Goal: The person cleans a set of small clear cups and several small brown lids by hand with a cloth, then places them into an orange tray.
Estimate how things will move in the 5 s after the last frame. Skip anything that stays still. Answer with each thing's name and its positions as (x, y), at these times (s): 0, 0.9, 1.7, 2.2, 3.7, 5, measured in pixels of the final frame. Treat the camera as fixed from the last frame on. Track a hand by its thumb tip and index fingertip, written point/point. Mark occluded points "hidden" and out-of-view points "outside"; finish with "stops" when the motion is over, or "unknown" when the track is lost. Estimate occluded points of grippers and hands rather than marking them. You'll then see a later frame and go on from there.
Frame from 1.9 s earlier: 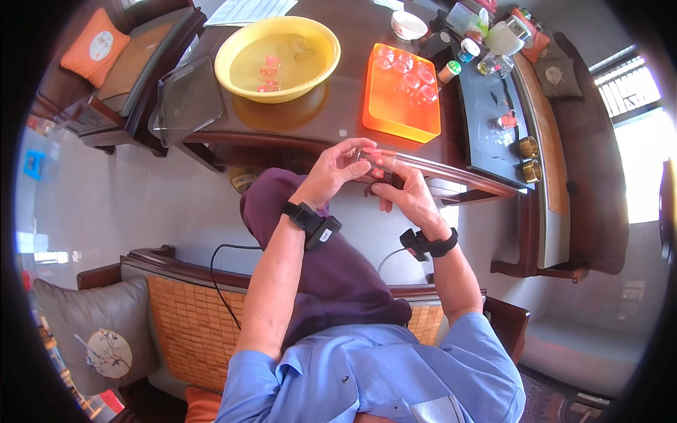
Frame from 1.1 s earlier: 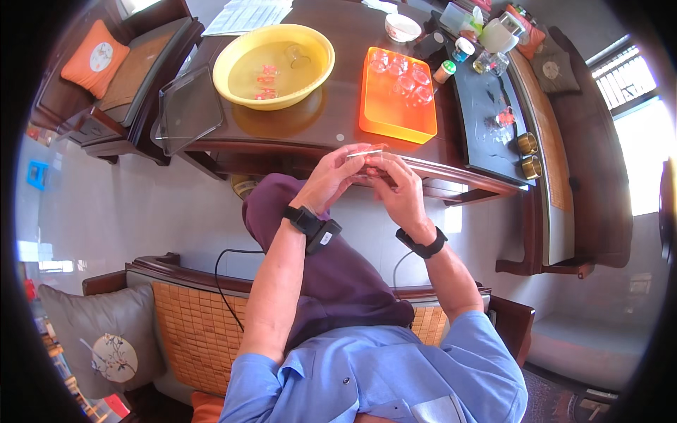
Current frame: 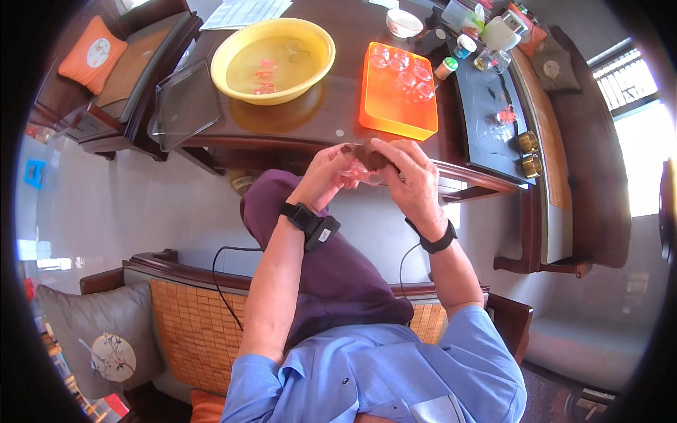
small clear glass cup: (363, 170) (352, 162) (358, 154) (367, 153) (363, 153) (373, 152)
brown cloth: (373, 159) (354, 176) (378, 169) (394, 162) (384, 167) (390, 151)
left hand: (352, 149)/(362, 155) (338, 136)/(358, 153) (353, 141)/(367, 139) (376, 166)/(375, 137) (372, 160)/(369, 133) (375, 168)/(365, 157)
right hand: (383, 166)/(379, 144) (360, 192)/(356, 168) (372, 166)/(376, 158) (401, 144)/(394, 155) (386, 154)/(381, 152) (381, 156)/(381, 135)

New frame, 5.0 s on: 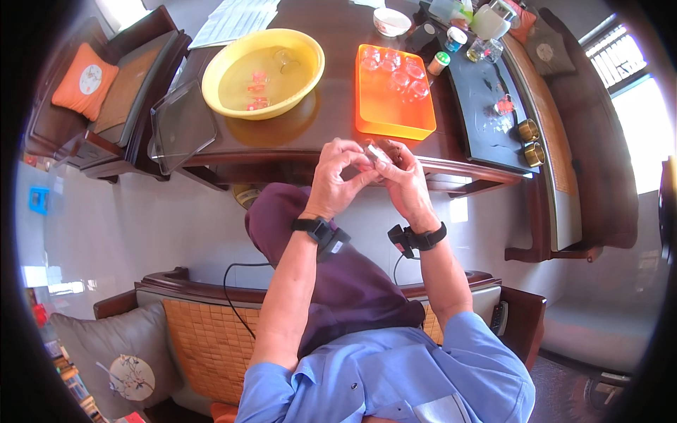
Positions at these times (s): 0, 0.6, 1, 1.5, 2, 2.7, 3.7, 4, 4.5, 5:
small clear glass cup: (372, 159) (363, 162) (363, 159) (338, 143) (361, 163) (359, 164) (342, 147) (361, 158) (365, 161) (369, 164)
brown cloth: (389, 155) (377, 157) (371, 148) (363, 167) (377, 167) (381, 165) (365, 162) (378, 165) (357, 154) (376, 153)
left hand: (375, 175)/(365, 164) (365, 171)/(367, 158) (356, 165)/(361, 150) (340, 149)/(341, 137) (366, 177)/(369, 169) (371, 176)/(375, 164) (343, 153)/(350, 140) (358, 163)/(367, 151) (369, 179)/(372, 171) (372, 178)/(377, 162)
right hand: (380, 162)/(379, 140) (372, 176)/(377, 155) (370, 149)/(366, 135) (364, 182)/(366, 160) (375, 143)/(364, 149) (379, 162)/(374, 148) (367, 177)/(373, 146) (384, 154)/(376, 135) (362, 160)/(358, 150) (383, 154)/(378, 149)

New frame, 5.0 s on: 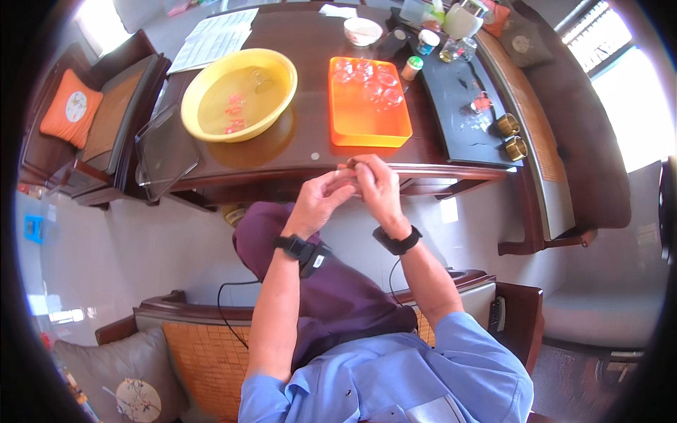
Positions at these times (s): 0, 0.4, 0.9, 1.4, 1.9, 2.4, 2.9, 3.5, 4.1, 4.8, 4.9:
small clear glass cup: (347, 177) (335, 167) (335, 166) (326, 165) (325, 165) (328, 164) (343, 174) (340, 182) (344, 187) (335, 168) (331, 166)
brown cloth: (353, 165) (347, 179) (347, 177) (346, 179) (348, 179) (353, 174) (359, 183) (356, 184) (358, 184) (353, 169) (352, 167)
left hand: (351, 190)/(355, 173) (337, 176)/(342, 166) (330, 172)/(341, 162) (325, 170)/(338, 161) (321, 174)/(335, 167) (333, 174)/(341, 164) (347, 186)/(354, 179) (348, 195)/(350, 185) (356, 204)/(360, 192) (339, 179)/(340, 160) (333, 176)/(333, 158)
right hand: (360, 166)/(355, 161) (352, 166)/(346, 155) (357, 165)/(346, 151) (360, 171)/(349, 152) (357, 169)/(348, 147) (361, 159)/(351, 148) (363, 159)/(353, 179) (357, 158)/(343, 172) (367, 167)/(357, 174) (361, 174)/(359, 152) (355, 183)/(355, 162)

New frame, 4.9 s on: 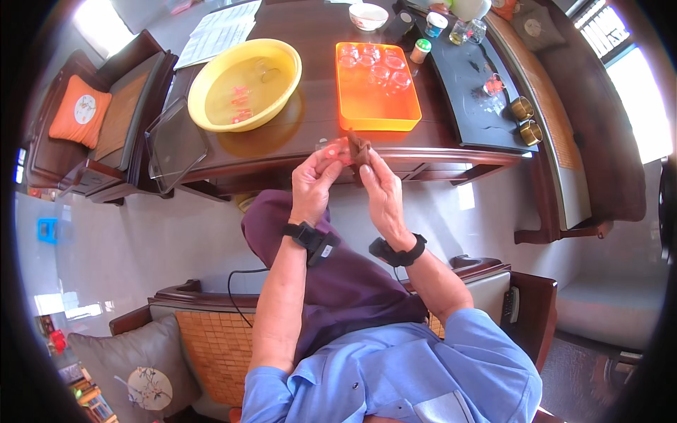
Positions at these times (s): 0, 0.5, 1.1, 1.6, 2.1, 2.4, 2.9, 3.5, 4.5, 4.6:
small clear glass cup: (336, 151) (330, 150) (348, 157) (362, 164) (340, 161) (339, 154) (344, 154) (353, 165) (333, 150) (332, 149)
brown cloth: (359, 152) (352, 154) (350, 146) (373, 177) (356, 154) (356, 145) (360, 143) (344, 145) (352, 149) (351, 148)
left hand: (339, 162)/(339, 144) (339, 161)/(341, 144) (357, 177)/(355, 168) (366, 182)/(372, 164) (342, 160)/(352, 153) (335, 156)/(344, 146) (340, 156)/(350, 148) (350, 167)/(355, 162) (341, 158)/(345, 146) (340, 157)/(344, 146)
right hand: (362, 168)/(361, 146) (356, 172)/(360, 141) (351, 171)/(342, 156) (375, 144)/(360, 149) (363, 175)/(354, 155) (360, 155)/(360, 131) (360, 154)/(353, 137) (349, 143)/(343, 138) (356, 152)/(351, 135) (355, 154)/(351, 136)

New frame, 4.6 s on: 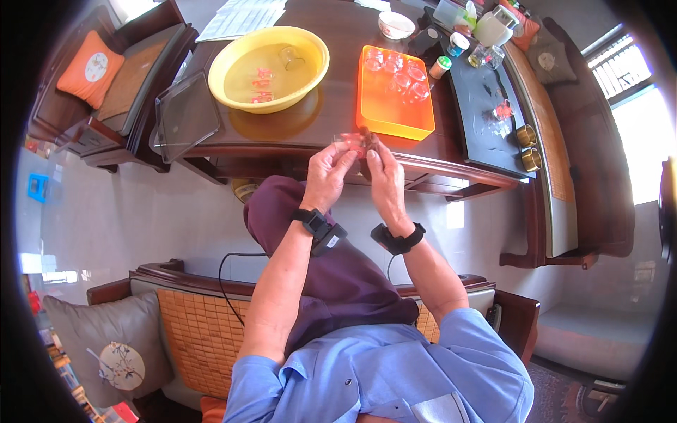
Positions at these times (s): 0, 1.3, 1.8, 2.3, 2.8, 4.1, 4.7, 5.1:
small clear glass cup: (349, 145) (356, 154) (343, 165) (369, 163) (346, 145) (361, 160) (370, 162) (369, 161)
brown cloth: (367, 147) (370, 152) (349, 167) (374, 146) (368, 152) (363, 147) (381, 183) (371, 144)
left hand: (356, 154)/(361, 143) (360, 157)/(367, 153) (333, 140)/(362, 150) (371, 166)/(377, 162) (352, 152)/(358, 141) (368, 169)/(374, 164) (374, 176)/(379, 165) (370, 168)/(376, 160)
right hand: (370, 153)/(368, 136) (374, 156)/(376, 135) (351, 167)/(348, 146) (385, 146)/(371, 145) (366, 163)/(364, 142) (370, 156)/(360, 144) (379, 144)/(362, 153) (382, 145)/(368, 138)

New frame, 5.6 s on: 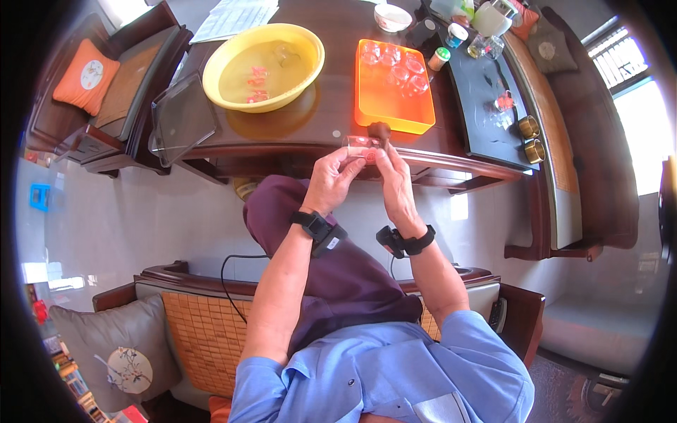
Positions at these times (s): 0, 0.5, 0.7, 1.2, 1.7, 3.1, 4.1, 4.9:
small clear glass cup: (362, 147) (360, 148) (354, 159) (360, 165) (373, 166) (358, 149) (371, 157) (353, 148)
brown cloth: (379, 135) (372, 148) (356, 148) (359, 153) (370, 145) (381, 144) (374, 142) (373, 152)
left hand: (361, 157)/(366, 148) (361, 160)/(366, 151) (366, 169)/(369, 161) (368, 174)/(372, 172) (375, 173)/(381, 166) (362, 159)/(366, 151) (372, 167)/(377, 158) (355, 151)/(357, 137)
right hand: (375, 154)/(369, 141) (368, 168)/(377, 140) (368, 158)/(365, 140) (375, 156)/(368, 145) (385, 148)/(371, 148) (370, 161)/(373, 140) (387, 142)/(373, 146) (372, 162)/(376, 139)

